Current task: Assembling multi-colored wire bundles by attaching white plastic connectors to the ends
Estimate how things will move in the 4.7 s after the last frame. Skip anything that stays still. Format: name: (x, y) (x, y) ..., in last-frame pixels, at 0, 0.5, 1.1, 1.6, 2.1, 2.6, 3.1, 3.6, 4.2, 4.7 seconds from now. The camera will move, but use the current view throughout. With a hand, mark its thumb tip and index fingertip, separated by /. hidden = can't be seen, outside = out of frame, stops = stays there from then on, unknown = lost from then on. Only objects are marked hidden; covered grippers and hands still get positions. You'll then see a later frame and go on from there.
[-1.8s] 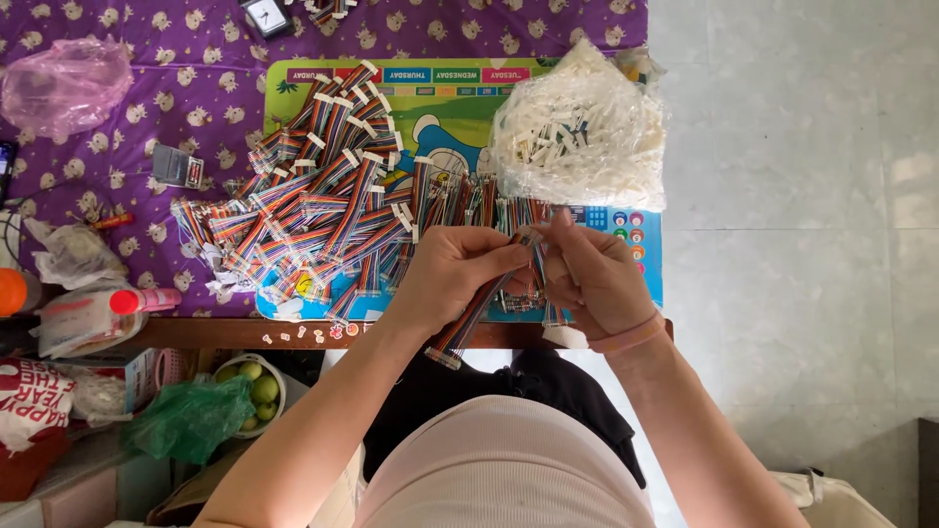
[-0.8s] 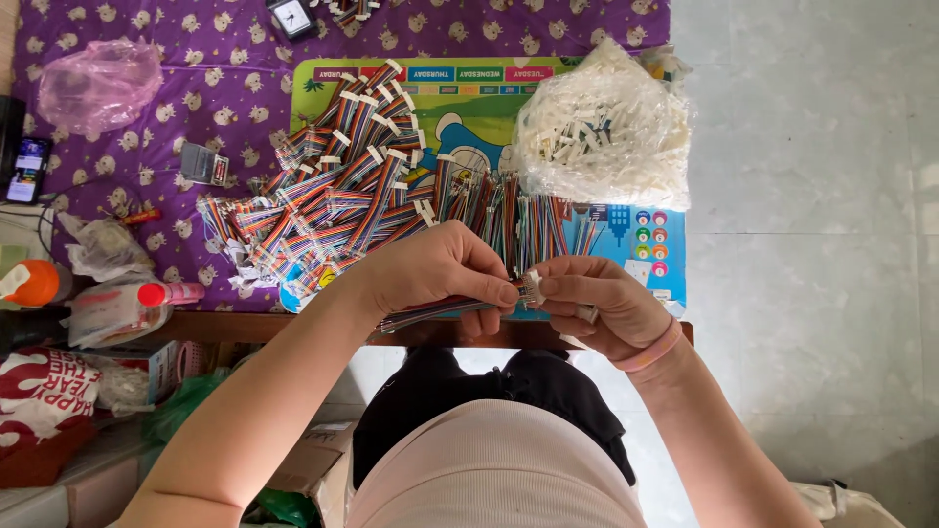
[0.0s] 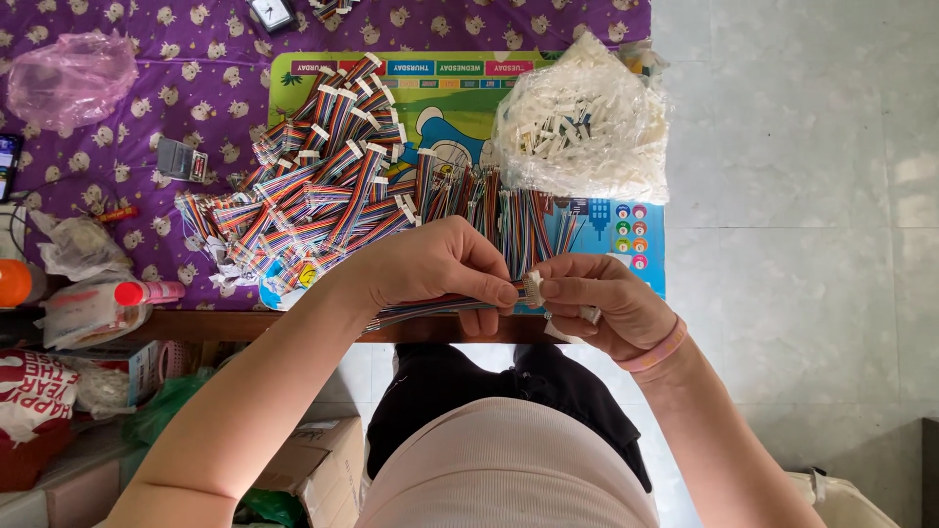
multi-colored wire bundle: (443, 304) (432, 304) (436, 299) (447, 298) (430, 301) (421, 307) (443, 305) (442, 309) (426, 305) (440, 313)
white plastic connector: (534, 287) (521, 287) (527, 287) (544, 290) (523, 294) (510, 292) (532, 293) (533, 302) (519, 292) (525, 290)
handful of white connectors: (590, 314) (577, 314) (582, 317) (595, 313) (571, 284) hidden hidden hidden hidden hidden
left hand: (518, 307)/(512, 312) (505, 304)/(500, 309) (509, 301)/(508, 310) (523, 298)/(528, 307) (503, 312)/(503, 314) (495, 309)/(495, 312) (512, 312)/(514, 317) (512, 318)/(514, 321) (500, 308)/(503, 316) (510, 305)/(507, 317)
right hand: (546, 293)/(532, 277) (533, 294)/(522, 282) (538, 292)/(527, 280) (552, 291)/(542, 279) (533, 303)/(526, 289) (517, 298)/(511, 286) (541, 299)/(534, 287) (542, 306)/(535, 294) (523, 299)/(516, 287) (528, 297)/(521, 288)

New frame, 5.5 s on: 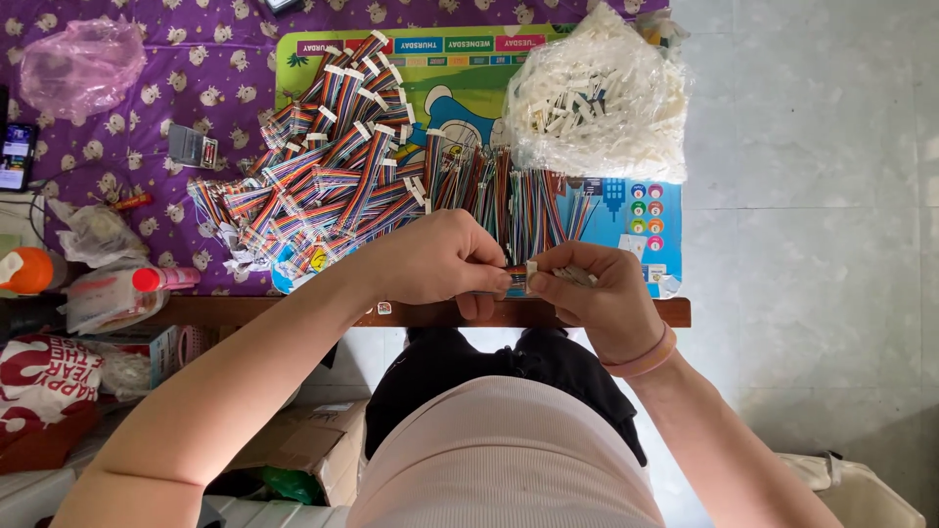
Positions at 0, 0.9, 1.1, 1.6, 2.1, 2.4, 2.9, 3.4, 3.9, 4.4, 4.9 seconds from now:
multi-colored wire bundle: (452, 289) (467, 292) (474, 276) (462, 286) (466, 283) (464, 278) (360, 177) (362, 164) stops
multi-colored wire bundle: hidden hidden hidden hidden hidden hidden (563, 234) (563, 238) (561, 209) (526, 232) (504, 266)
white plastic connector: (531, 274) (533, 271) (540, 269) (535, 270) (530, 266) (524, 263) (472, 208) (418, 151) stops
left hand: (504, 282)/(508, 303) (515, 269)/(504, 307) (518, 276)/(507, 255) (519, 269)/(495, 284) (509, 271)/(496, 288) (509, 268)/(498, 285) (419, 177)/(408, 141) (518, 260)/(517, 263) (553, 260)/(559, 259) (543, 209)/(556, 222) (536, 212)/(549, 215)
right hand: (530, 278)/(530, 273) (534, 271)/(532, 268) (537, 272)/(536, 265) (534, 274)/(530, 268) (530, 268)/(527, 261) (524, 262)/(520, 259) (566, 227)/(571, 256) (570, 255)/(569, 265) (549, 280)/(546, 290) (535, 310)/(546, 323) (571, 209)/(550, 234)

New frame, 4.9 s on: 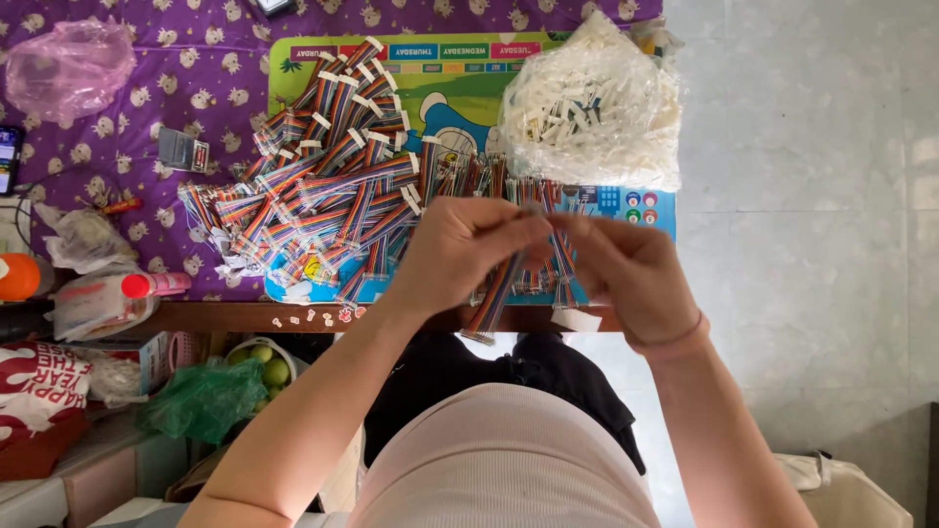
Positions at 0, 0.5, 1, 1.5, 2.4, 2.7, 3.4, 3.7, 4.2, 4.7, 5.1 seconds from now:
multi-colored wire bundle: (503, 279) (504, 302) (490, 297) (495, 294) (468, 300) (471, 298) (473, 322) (477, 318) (457, 309) (456, 307) (454, 316)
white plastic connector: hidden hidden hidden hidden hidden (558, 254) (547, 270) (540, 274) (556, 294) stops
handful of white connectors: hidden hidden (586, 280) (582, 283) (575, 286) (576, 283) (578, 265) (594, 314) (614, 313) (610, 318) (602, 306)
left hand: (536, 226)/(549, 228) (540, 257)/(546, 265) (544, 256)/(546, 262) (540, 259)/(545, 260) (522, 260)/(525, 263) (523, 257)/(528, 261) (541, 312)/(542, 310) (550, 308)/(551, 306) (537, 318)/(535, 313) (534, 311)/(534, 310) (527, 311)/(532, 313)
right hand: (571, 222)/(550, 246) (555, 223)/(543, 243) (568, 216)/(555, 263) (556, 223)/(544, 242) (556, 248)/(524, 238) (573, 246)/(532, 227) (544, 284)/(535, 247) (547, 286)/(535, 277) (565, 298)/(554, 286) (563, 302)/(552, 290) (554, 300)/(541, 284)

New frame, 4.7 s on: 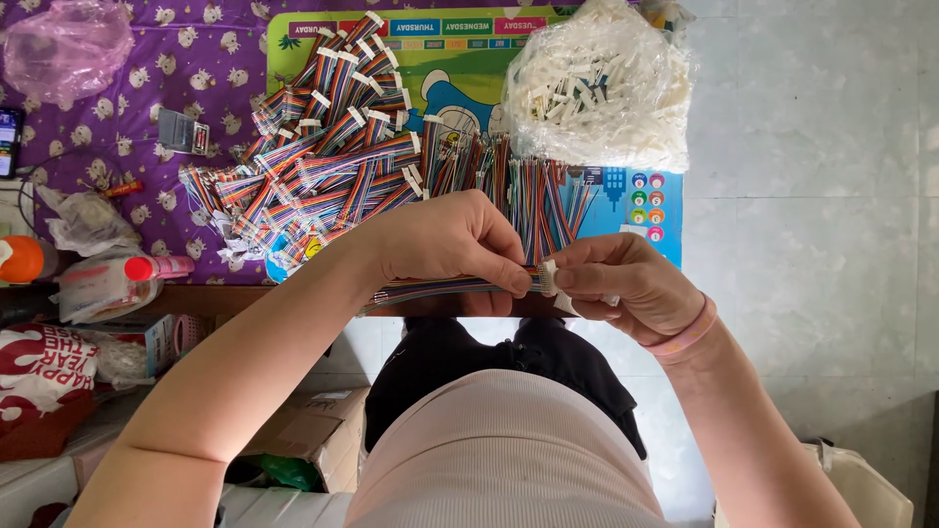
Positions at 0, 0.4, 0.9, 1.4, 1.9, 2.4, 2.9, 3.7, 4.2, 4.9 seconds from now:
multi-colored wire bundle: (448, 286) (447, 294) (454, 295) (457, 286) (464, 270) (465, 269) (358, 168) stops
multi-colored wire bundle: hidden hidden hidden hidden hidden hidden (557, 228) (533, 191) (522, 206) (500, 288)
white plastic connector: (549, 277) (545, 273) (541, 271) (533, 273) (535, 258) (532, 256) (420, 160) stops
handful of white connectors: (607, 299) (599, 288) (589, 274) (581, 276) (581, 266) (577, 263) (575, 278) (573, 303) hidden hidden
left hand: (529, 292)/(529, 292) (523, 292)/(528, 295) (529, 283)/(534, 289) (524, 284)/(520, 303) (517, 256)/(499, 280) (516, 259)/(494, 277) (428, 176)/(424, 146) (534, 237)/(543, 241) (546, 234)/(551, 246) (538, 257)/(548, 256)
right hand: (560, 284)/(549, 272) (550, 281)/(537, 266) (544, 282)/(540, 270) (536, 280)/(529, 273) (537, 266)/(535, 255) (534, 262)/(533, 253) (555, 246)/(568, 247) (548, 269)/(545, 294) (535, 287)/(542, 313) (563, 200)/(573, 261)

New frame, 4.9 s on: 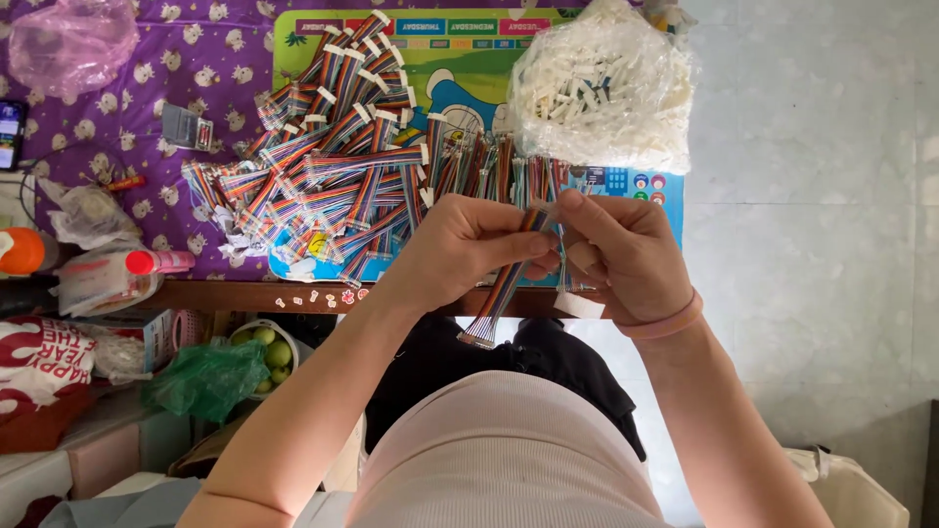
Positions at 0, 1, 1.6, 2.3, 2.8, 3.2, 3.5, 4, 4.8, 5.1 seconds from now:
multi-colored wire bundle: (506, 279) (498, 292) (487, 278) (470, 300) (468, 302) (465, 298) (461, 306) (444, 299) (446, 288) (449, 290)
white plastic connector: hidden hidden hidden hidden (535, 243) (536, 259) (540, 270) (542, 281) stops
handful of white connectors: hidden hidden (588, 268) (570, 269) (575, 282) (577, 300) (586, 300) (602, 300) (589, 269) (588, 270)
left hand: (545, 248)/(555, 248) (539, 259)/(543, 261) (542, 236)/(544, 245) (529, 268)/(528, 277) (525, 271)/(528, 277) (527, 268)/(528, 275) (530, 281)/(530, 288) (525, 301)/(521, 307) (522, 292)/(522, 298) (524, 293)/(522, 301)
right hand: (570, 193)/(579, 254) (557, 201)/(542, 233) (577, 199)/(547, 235) (559, 241)/(534, 224) (553, 238)/(530, 225) (537, 263)/(528, 257) (540, 273)/(533, 261) (550, 284)/(540, 269) stops

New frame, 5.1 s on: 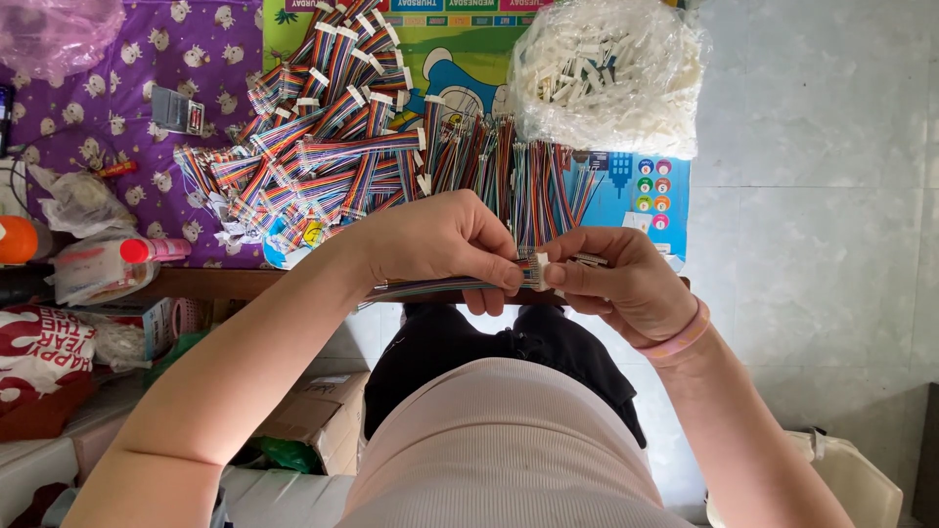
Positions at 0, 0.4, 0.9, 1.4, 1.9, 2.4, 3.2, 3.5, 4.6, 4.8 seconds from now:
multi-colored wire bundle: (445, 283) (443, 287) (445, 299) (453, 286) (467, 262) (468, 261) (459, 273) (459, 275) (356, 170) (356, 170)
white plastic connector: (541, 271) (538, 269) (533, 276) (527, 275) (538, 261) (537, 259) (528, 265) (530, 261) (418, 151) (418, 151)
handful of white connectors: (588, 261) (587, 262) (580, 274) (566, 277) (580, 262) (576, 263) (570, 268) (570, 266) hidden hidden
left hand: (521, 286)/(520, 293) (519, 284)/(518, 292) (522, 291)/(520, 310) (513, 278)/(499, 308) (514, 274)/(496, 284) (510, 264)/(503, 277) (505, 266)/(504, 279) (515, 267)/(507, 284) (503, 242)/(506, 240) (516, 251)/(520, 253)
right hand: (548, 279)/(542, 263) (543, 276)/(535, 266) (535, 285)/(530, 273) (523, 283)/(521, 278) (540, 267)/(536, 265) (537, 267)/(533, 264) (525, 270)/(523, 269) (526, 267)/(526, 265) (574, 225)/(586, 225) (569, 239)/(573, 243)

